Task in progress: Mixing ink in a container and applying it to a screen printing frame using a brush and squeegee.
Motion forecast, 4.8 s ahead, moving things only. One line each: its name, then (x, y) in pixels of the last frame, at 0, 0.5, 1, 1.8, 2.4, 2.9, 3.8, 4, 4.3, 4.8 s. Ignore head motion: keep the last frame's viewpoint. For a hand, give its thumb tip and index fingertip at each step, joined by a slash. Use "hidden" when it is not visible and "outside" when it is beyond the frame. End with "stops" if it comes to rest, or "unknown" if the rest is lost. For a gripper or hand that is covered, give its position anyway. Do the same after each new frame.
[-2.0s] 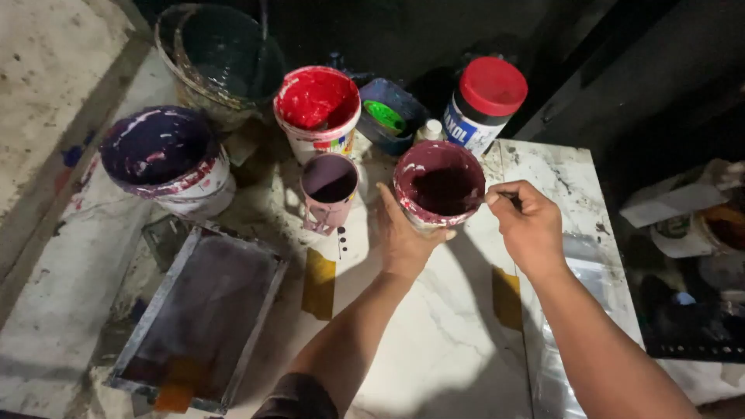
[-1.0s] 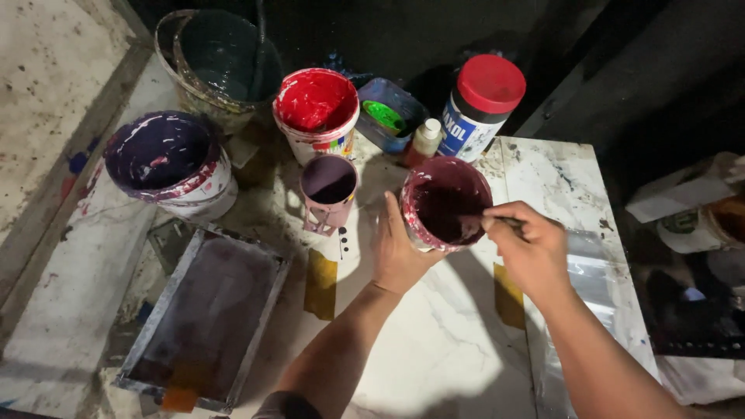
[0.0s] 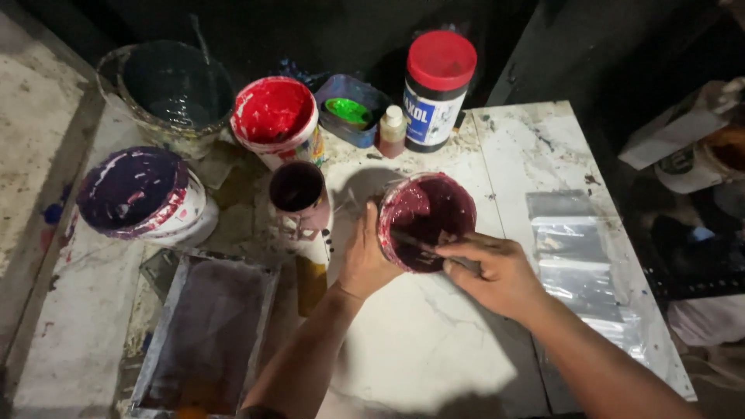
metal stirring stick: (426, 248) (449, 238) (455, 214) (457, 256) (446, 233) (456, 216) (459, 247) (446, 233) (446, 249) (460, 227)
left hand: (426, 253)/(373, 199) (419, 246)/(379, 204) (421, 247)/(381, 202) (424, 241)/(388, 199) (419, 235)/(382, 196) (420, 235)/(384, 198) (425, 239)/(389, 197) (426, 236)/(389, 197) (427, 242)/(390, 198) (427, 244)/(385, 200)
right hand: (445, 257)/(433, 248) (463, 249)/(452, 244) (468, 224)/(463, 212) (469, 260)/(464, 261) (474, 241)/(459, 242) (472, 231)/(462, 230) (470, 247)/(466, 252) (472, 238)/(460, 240) (464, 249)/(453, 252) (476, 234)/(464, 231)

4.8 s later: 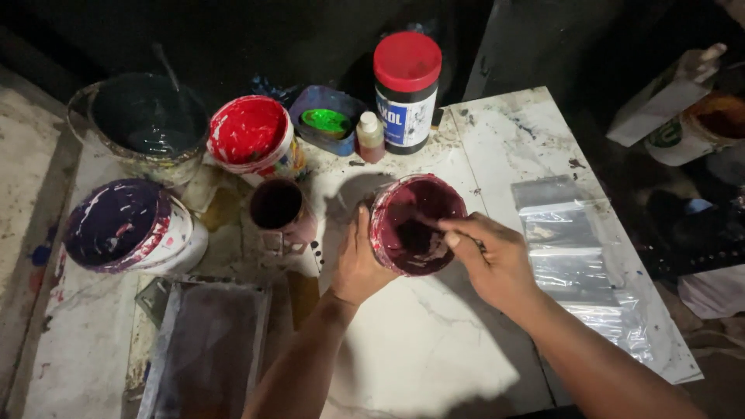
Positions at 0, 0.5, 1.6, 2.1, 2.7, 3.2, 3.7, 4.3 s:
metal stirring stick: (435, 225) (423, 212) (458, 242) (444, 256) (457, 238) (456, 238) (458, 255) (446, 264)
left hand: (412, 244)/(365, 204) (410, 234)/(365, 197) (408, 236)/(375, 202) (408, 238)/(374, 204) (393, 227)/(372, 200) (398, 233)/(365, 203) (404, 241)/(372, 209) (407, 250)/(368, 209)
right hand: (452, 230)/(440, 229) (438, 236)/(429, 225) (474, 244)/(464, 250) (472, 252)/(462, 259) (482, 246)/(471, 250) (468, 245)/(464, 256) (469, 259)/(466, 266) (464, 274)/(462, 273)

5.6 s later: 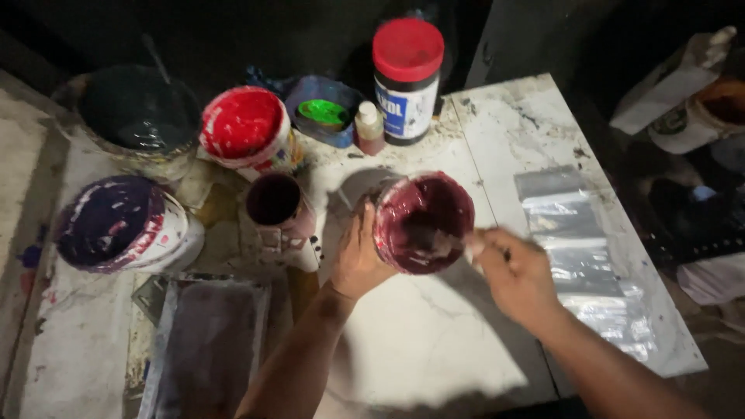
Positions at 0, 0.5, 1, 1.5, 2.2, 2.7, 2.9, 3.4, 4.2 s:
maroon ink tub: (423, 222) (420, 220) (419, 218) (419, 215) (386, 185) stops
metal stirring stick: (456, 240) (450, 236) (435, 220) (449, 237) (430, 184) stops
left hand: (416, 243)/(371, 199) (409, 234)/(370, 196) (412, 236)/(371, 197) (412, 244)/(360, 196) (409, 252)/(326, 205) (388, 353)/(374, 324) (351, 384)/(342, 358) (453, 321)/(450, 303) (572, 208)/(573, 183)
right hand: (477, 244)/(473, 256) (472, 238)/(463, 251) (459, 226)/(451, 234) (465, 237)/(461, 242) (493, 230)/(503, 199) (479, 341)/(471, 326) (502, 356)/(498, 336) (592, 334)/(606, 313) (621, 329)/(654, 307)

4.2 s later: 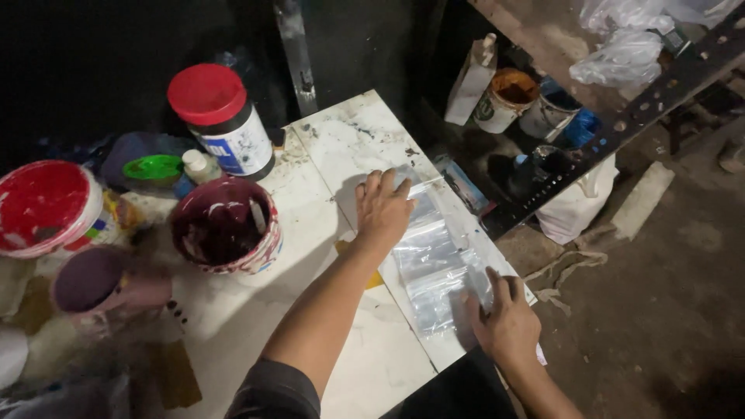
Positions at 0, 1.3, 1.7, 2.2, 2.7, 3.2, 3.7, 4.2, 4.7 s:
clear plastic sheet: (442, 262) (436, 251) (432, 249) (441, 263) (442, 263) (438, 266) (441, 267) (363, 347) (298, 355)
left hand: (413, 202)/(408, 181) (384, 182)/(381, 182) (380, 188)/(375, 185) (359, 216)/(341, 199) (417, 213)/(422, 194) (324, 183)/(388, 192) (364, 219)/(368, 223) (244, 362)/(248, 365) (191, 400)/(193, 392)
right hand: (470, 295)/(489, 268) (474, 290)/(478, 288) (486, 288)/(488, 279) (484, 253)/(478, 239) (492, 282)/(480, 269) (507, 305)/(492, 298) (514, 285)/(499, 278) (438, 276)/(434, 276) (363, 292)/(360, 275)

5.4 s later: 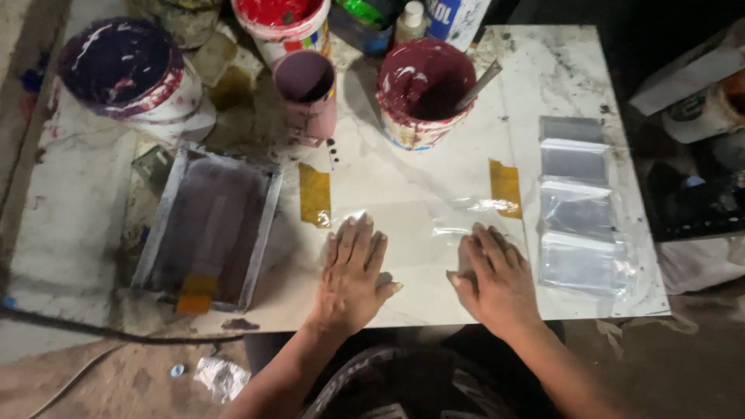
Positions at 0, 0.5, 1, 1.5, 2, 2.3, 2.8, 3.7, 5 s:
clear plastic sheet: (421, 230) (410, 235) (424, 236) (424, 236) (424, 238) (425, 245) (420, 246) (411, 249) (406, 249)
left hand: (400, 283)/(386, 236) (367, 264)/(355, 230) (342, 263)/(343, 261) (337, 272)/(344, 274) (329, 269)/(335, 271) (327, 272)/(334, 274) (388, 274)/(365, 234) (324, 239)/(319, 220) (372, 304)/(343, 261)
right hand: (454, 275)/(465, 239) (480, 253)/(489, 230) (506, 259)/(506, 258) (518, 270)/(505, 249) (524, 264)/(519, 265) (523, 278)/(519, 277) (464, 261)/(482, 224) (464, 265)/(481, 225) (466, 266)/(481, 226)

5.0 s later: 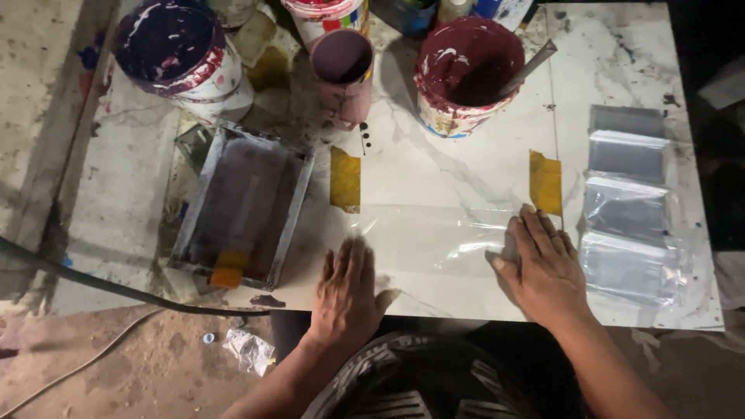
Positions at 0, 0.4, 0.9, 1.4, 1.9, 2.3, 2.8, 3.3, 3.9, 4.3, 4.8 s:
clear plastic sheet: (434, 240) (441, 238) (446, 241) (449, 241) (448, 242) (454, 234) stops
screen printing frame: (243, 206) (243, 206) (243, 206) (243, 206) (243, 206) (243, 206) (247, 206) (262, 201) (315, 223) (434, 236) (467, 227)
left hand: (396, 293)/(370, 248) (396, 268)/(377, 258) (419, 268)/(396, 229) (416, 266)/(395, 231) (399, 290)/(374, 255) (196, 281)/(182, 258) (181, 249)/(178, 248) (179, 226)/(182, 219) (242, 271)/(236, 280) (382, 280)/(368, 275) (423, 281)/(405, 266)
right hand: (497, 261)/(515, 220) (502, 257)/(518, 219) (567, 248)/(579, 219) (531, 261)/(536, 244) (543, 277)/(540, 264) (524, 276)/(522, 259) (444, 307)/(436, 288) (437, 317)/(429, 300) (449, 319)/(441, 302) (535, 291)/(530, 273) (550, 282)/(539, 275)

